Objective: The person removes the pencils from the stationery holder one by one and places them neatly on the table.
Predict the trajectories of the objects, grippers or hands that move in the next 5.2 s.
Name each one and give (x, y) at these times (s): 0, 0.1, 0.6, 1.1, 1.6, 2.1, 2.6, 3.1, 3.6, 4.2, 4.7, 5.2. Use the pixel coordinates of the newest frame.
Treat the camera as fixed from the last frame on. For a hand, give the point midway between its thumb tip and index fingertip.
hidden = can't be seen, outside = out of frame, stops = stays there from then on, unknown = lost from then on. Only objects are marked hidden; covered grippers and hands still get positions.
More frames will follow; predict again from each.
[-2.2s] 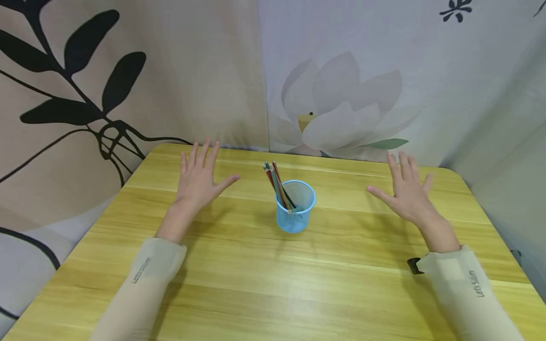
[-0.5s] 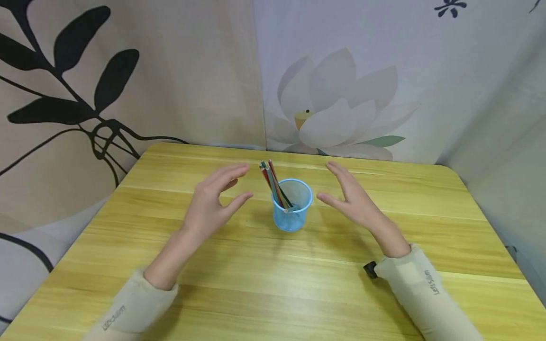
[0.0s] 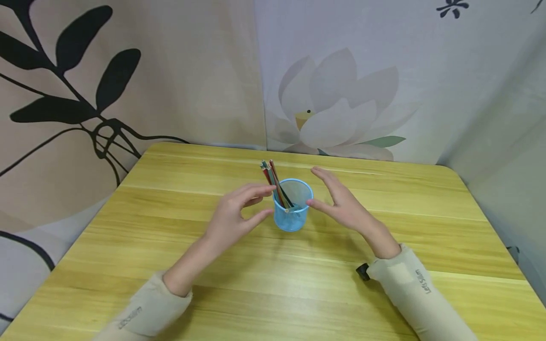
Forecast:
teal pencil: (292, 208) (292, 208) (292, 208) (294, 209) (292, 208) (283, 204) (261, 192) (229, 179) (214, 168) (219, 170) (228, 173) (233, 178)
left hand: (269, 201) (273, 205) (284, 215) (286, 214) (283, 210) (270, 202) (241, 188) (207, 166) (192, 148) (200, 140) (215, 142) (226, 147)
right hand: (304, 184) (302, 185) (296, 193) stops

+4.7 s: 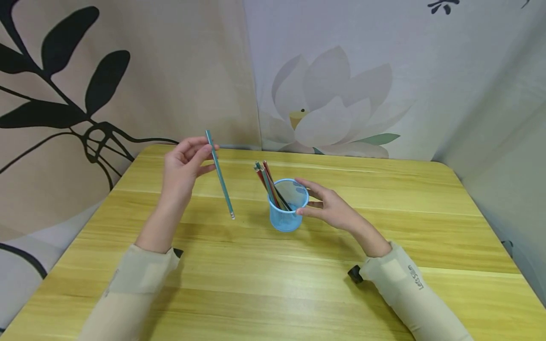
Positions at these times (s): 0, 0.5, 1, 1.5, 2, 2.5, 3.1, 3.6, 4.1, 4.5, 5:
teal pencil: (221, 175) (227, 180) (229, 185) (232, 190) (234, 195) (236, 198) (236, 200) stops
left hand: (207, 144) (218, 149) (223, 154) (227, 160) (230, 165) (235, 173) (235, 179) (237, 181) (232, 174) (232, 170) (236, 167)

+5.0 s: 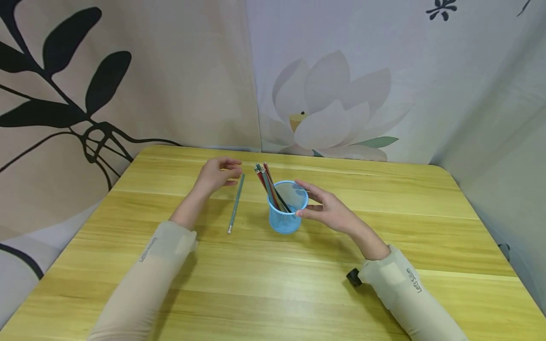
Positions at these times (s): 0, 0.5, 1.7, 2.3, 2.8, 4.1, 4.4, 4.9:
teal pencil: hidden hidden hidden (271, 192) (271, 192) (264, 180) (257, 174) (240, 161)
left hand: (236, 168) (240, 166) (246, 170) (252, 177) (256, 180) (250, 164) (243, 156) (224, 142)

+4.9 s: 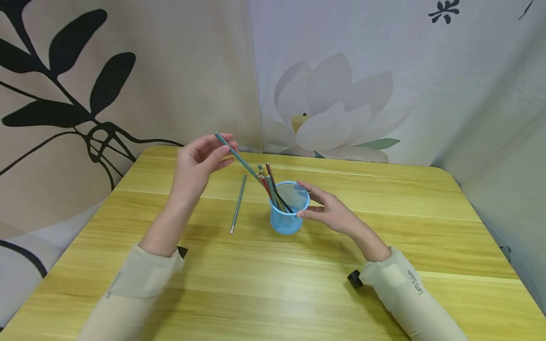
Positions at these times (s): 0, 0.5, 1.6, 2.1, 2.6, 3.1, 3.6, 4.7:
teal pencil: (242, 162) (225, 154) (212, 168) (217, 184) (219, 192) (221, 194) (223, 197) (227, 202)
left hand: (227, 143) (207, 133) (203, 137) (211, 153) (214, 158) (218, 165) (221, 171) (228, 179)

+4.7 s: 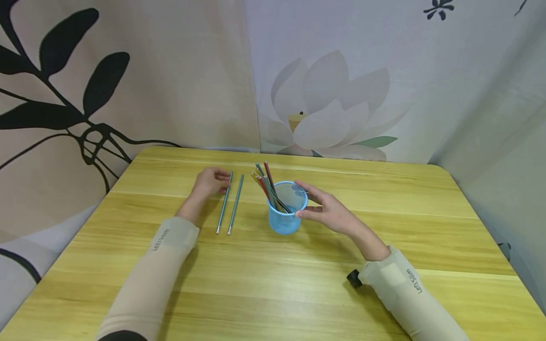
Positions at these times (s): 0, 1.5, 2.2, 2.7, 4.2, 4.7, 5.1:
left hand: (225, 180) (225, 181) (225, 176) (228, 173) (241, 165) (242, 165) (244, 167)

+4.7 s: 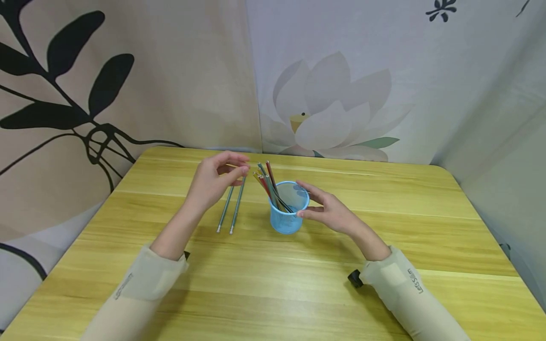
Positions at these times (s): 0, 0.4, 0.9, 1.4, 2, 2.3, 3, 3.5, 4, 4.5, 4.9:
teal pencil: hidden (273, 196) (273, 196) (273, 196) (275, 197) (273, 192) (268, 181) (255, 170) (241, 163) (224, 161) (212, 161)
left hand: (244, 166) (247, 168) (253, 170) (261, 176) (264, 178) (262, 173) (250, 157) (231, 141) (212, 130) (195, 127) (183, 126)

